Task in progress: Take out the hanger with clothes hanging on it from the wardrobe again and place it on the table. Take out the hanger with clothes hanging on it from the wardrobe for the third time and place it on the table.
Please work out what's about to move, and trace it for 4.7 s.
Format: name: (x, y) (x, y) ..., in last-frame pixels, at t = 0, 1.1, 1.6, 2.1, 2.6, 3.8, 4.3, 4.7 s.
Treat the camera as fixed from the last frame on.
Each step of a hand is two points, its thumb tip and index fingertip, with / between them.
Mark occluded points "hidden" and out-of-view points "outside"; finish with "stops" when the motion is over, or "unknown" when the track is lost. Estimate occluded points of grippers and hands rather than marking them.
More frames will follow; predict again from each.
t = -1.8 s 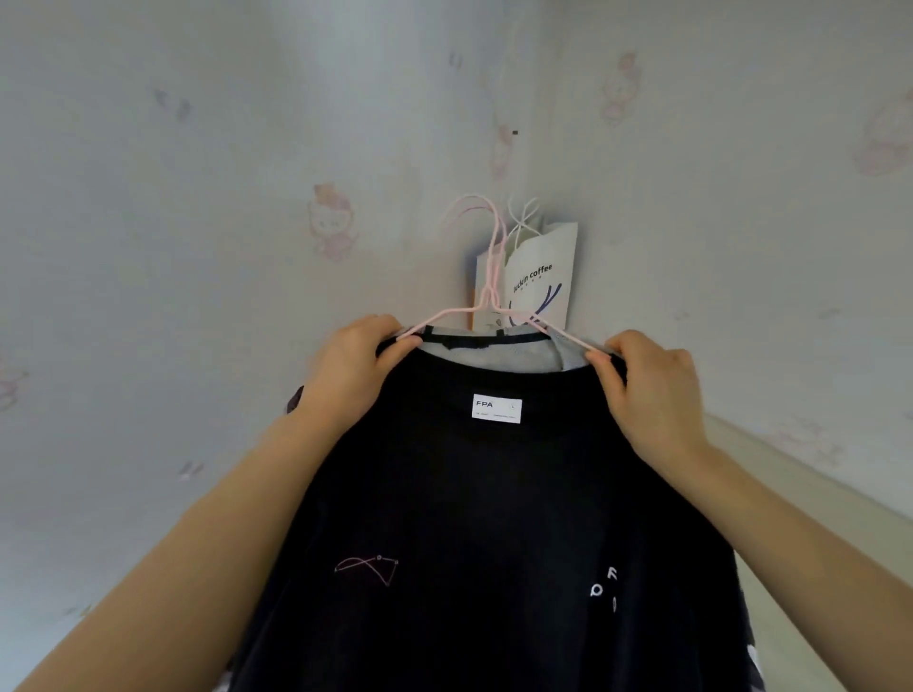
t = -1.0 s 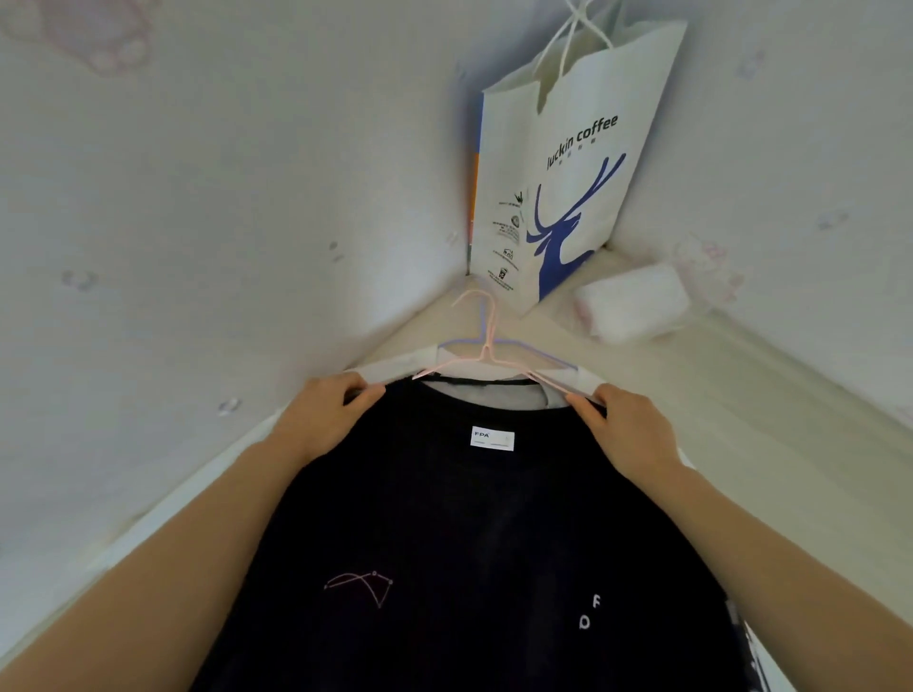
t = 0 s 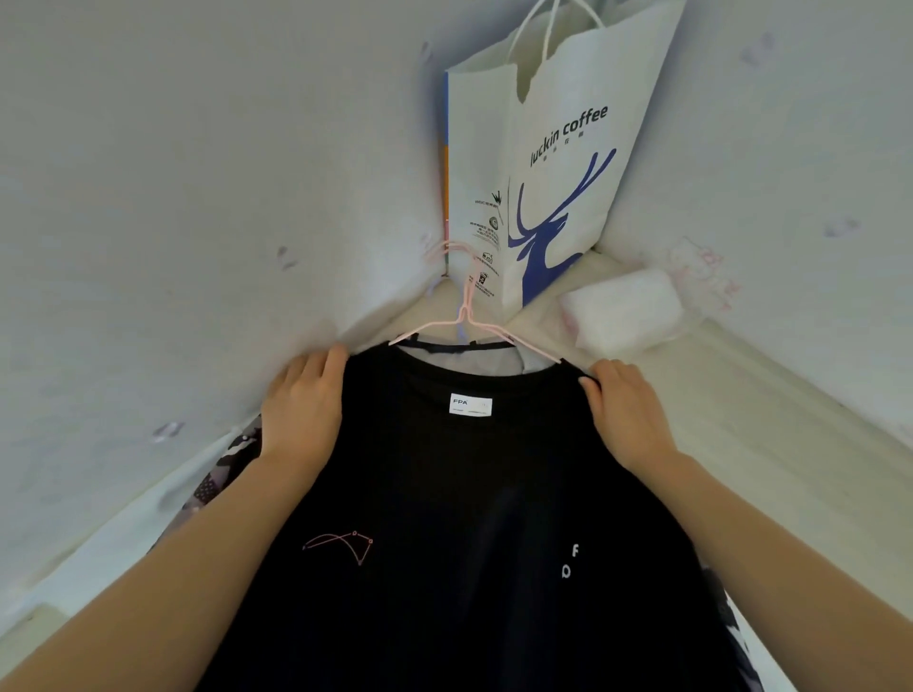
black and camouflage tops on pink hangers: (464, 542) outside outside outside outside hidden hidden hidden
left hand: (314, 398)/(330, 372) (336, 621)/(336, 554) outside unknown
right hand: (586, 379)/(597, 390) (574, 635)/(588, 563) outside unknown

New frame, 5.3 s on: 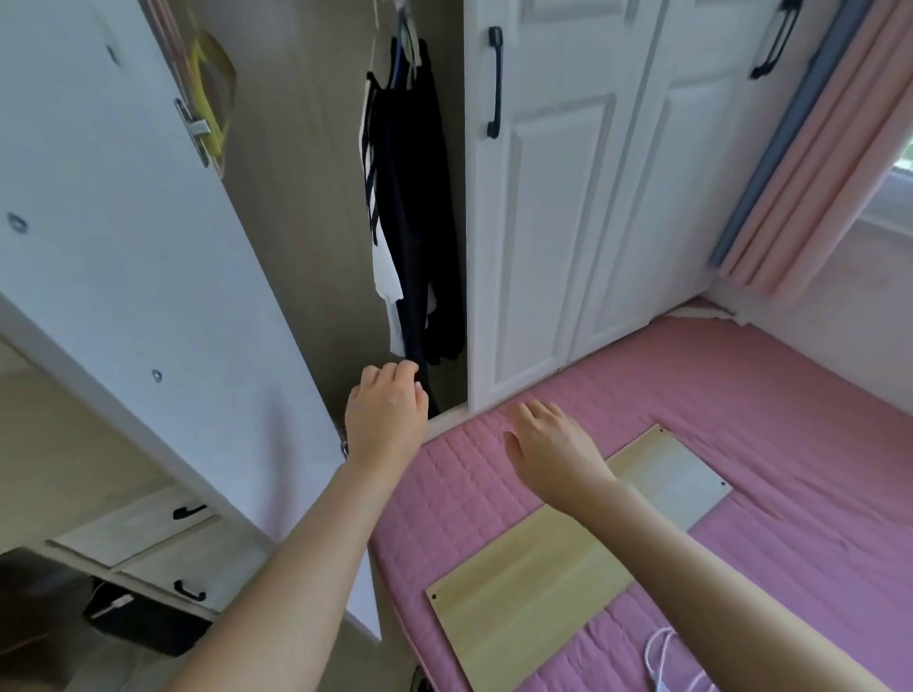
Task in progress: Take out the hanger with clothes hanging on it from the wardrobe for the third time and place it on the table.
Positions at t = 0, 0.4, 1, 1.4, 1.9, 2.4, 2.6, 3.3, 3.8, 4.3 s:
white UHUICN T-shirt on pink hanger: (384, 243) (384, 243) (384, 243) (384, 243) (377, 209) (397, 210) (398, 203) (377, 176) (374, 225) (394, 313)
dark garment on blue hanger: (421, 214) (421, 214) (421, 214) (421, 214) (422, 205) (428, 202) (431, 197) (427, 174) (436, 216) (454, 283)
left hand: (413, 384)/(412, 370) (392, 225)/(389, 217) (356, 110)/(345, 114) (370, 97)/(355, 111) (363, 106)/(361, 98) (379, 60)/(385, 63) (378, 56)/(387, 67) (354, 30)/(365, 39) (352, 85)/(361, 101) (370, 134)/(387, 146)
right hand: (509, 426)/(510, 415) (458, 255)/(457, 247) (407, 125)/(415, 135) (379, 97)/(398, 94) (409, 112)/(422, 92) (420, 78)/(424, 77) (423, 76)/(425, 78) (415, 40)/(418, 44) (437, 120)/(434, 115) (460, 148)/(452, 164)

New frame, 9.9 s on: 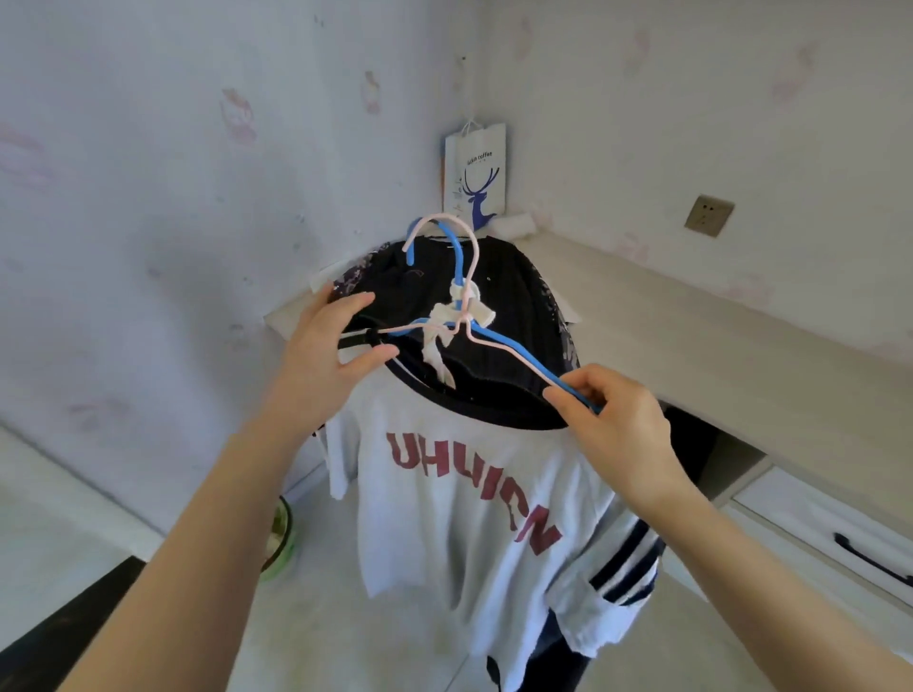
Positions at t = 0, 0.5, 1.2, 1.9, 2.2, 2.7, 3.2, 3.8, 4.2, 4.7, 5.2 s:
white UHUICN T-shirt on pink hanger: (471, 507) (487, 426) (456, 272) (462, 290) (458, 329) (455, 366) (457, 368) (456, 332) (455, 348) (458, 351) (449, 353)
dark garment on blue hanger: (485, 402) (480, 344) (468, 198) hidden hidden hidden hidden hidden hidden hidden (523, 429)
left hand: (390, 344)/(374, 297) (407, 254)/(385, 280) (393, 87)/(371, 108) (418, 161)/(410, 167) (421, 207)/(415, 214) (416, 242)/(411, 245) (402, 247)/(397, 246) (398, 217)/(396, 213) (393, 251)/(394, 242) (399, 251)/(401, 246) (418, 246)/(412, 245)
right hand: (551, 386)/(552, 396) (554, 280)/(556, 287) (512, 103)/(511, 112) (494, 159)/(492, 161) (484, 207)/(484, 212) (483, 240)/(484, 248) (501, 255)/(507, 257) (498, 216)/(501, 219) (494, 235)/(498, 238) (497, 239)/(500, 241) (496, 249)/(497, 241)

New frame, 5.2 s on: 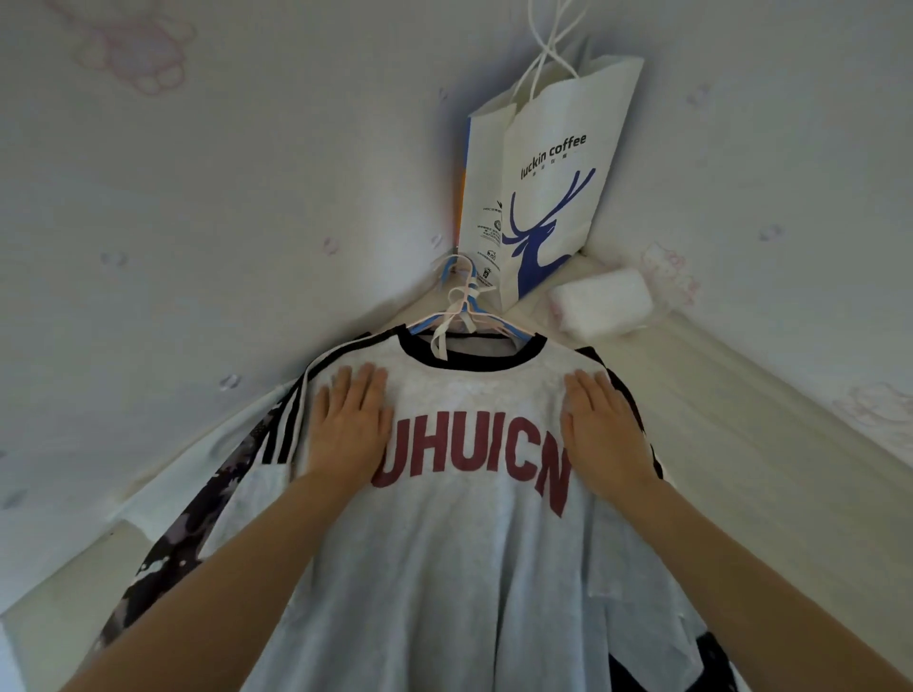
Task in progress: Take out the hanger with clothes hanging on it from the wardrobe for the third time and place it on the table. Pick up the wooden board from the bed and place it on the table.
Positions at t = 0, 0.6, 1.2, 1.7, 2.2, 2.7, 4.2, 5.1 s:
left hand: (384, 404)/(377, 373) (391, 676)/(402, 616) outside unknown
right hand: (570, 410)/(574, 376) outside/(563, 651) outside unknown

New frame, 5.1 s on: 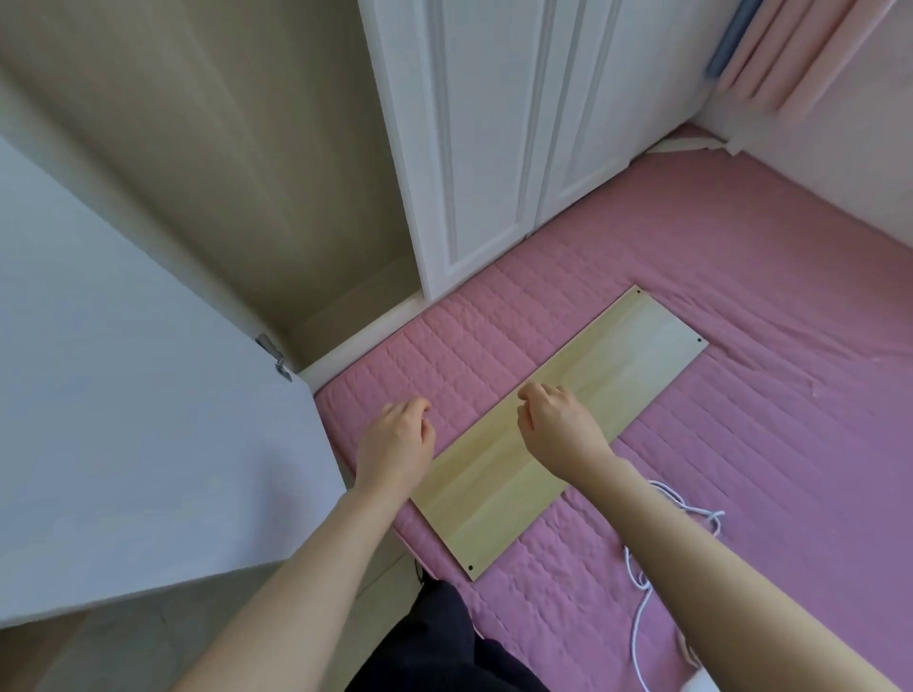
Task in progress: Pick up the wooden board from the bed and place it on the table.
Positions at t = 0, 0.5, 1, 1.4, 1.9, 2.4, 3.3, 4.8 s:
light wooden board: (556, 421) (556, 421) (556, 421) (564, 423) (543, 465) (517, 519) (506, 541) (508, 585)
left hand: (423, 416)/(428, 404) (467, 432)/(469, 426) (470, 440)/(459, 433) (475, 443)/(460, 435) (454, 478)/(432, 480) (416, 530)/(398, 538) (457, 526)/(444, 506) (461, 624)/(455, 603)
right hand: (528, 401)/(527, 399) (571, 445)/(571, 445) (569, 462)/(588, 469) (556, 466)/(583, 469) (537, 513)/(563, 513) (515, 577)/(539, 575) (536, 557)/(559, 557) (512, 550)/(501, 547)

